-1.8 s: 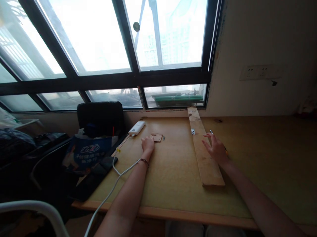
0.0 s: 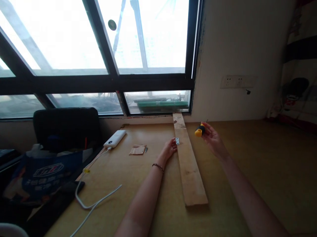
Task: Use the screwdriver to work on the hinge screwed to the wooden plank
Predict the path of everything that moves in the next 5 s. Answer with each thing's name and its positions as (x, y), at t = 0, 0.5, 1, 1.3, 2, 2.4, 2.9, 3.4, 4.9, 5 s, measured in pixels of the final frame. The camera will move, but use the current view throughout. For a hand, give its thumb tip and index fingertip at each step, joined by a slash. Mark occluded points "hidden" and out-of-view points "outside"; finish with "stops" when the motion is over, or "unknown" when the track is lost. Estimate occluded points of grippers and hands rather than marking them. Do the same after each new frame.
yellow and black screwdriver: (201, 130) (192, 117) (187, 121) (185, 123) (184, 124) (182, 124) (183, 125) (185, 123) (187, 125) (186, 126)
right hand: (202, 135)/(203, 124) (190, 116)/(193, 117) (185, 119)/(187, 121) (182, 122)/(186, 122) (180, 124)/(186, 122) (179, 125)/(183, 123) (179, 126)/(182, 122) (180, 123)/(185, 121) (184, 123)/(187, 122) (184, 123)/(187, 122)

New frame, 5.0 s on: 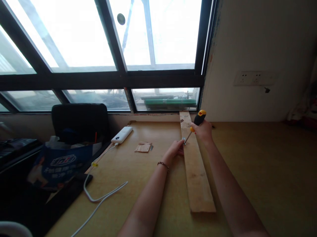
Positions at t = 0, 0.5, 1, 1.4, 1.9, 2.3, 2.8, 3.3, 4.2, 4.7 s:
yellow and black screwdriver: (195, 126) (193, 126) (192, 126) (193, 125) (192, 126) (192, 126) (192, 125) (195, 123) (213, 152) (212, 152)
right hand: (192, 123)/(195, 122) (187, 126)/(191, 123) (186, 124)/(193, 124) (187, 125)/(193, 125) (185, 125)/(192, 123) (185, 127)/(189, 125) (186, 125)/(191, 122) (191, 119)/(199, 118) (214, 154)/(208, 151) (219, 154)/(208, 148)

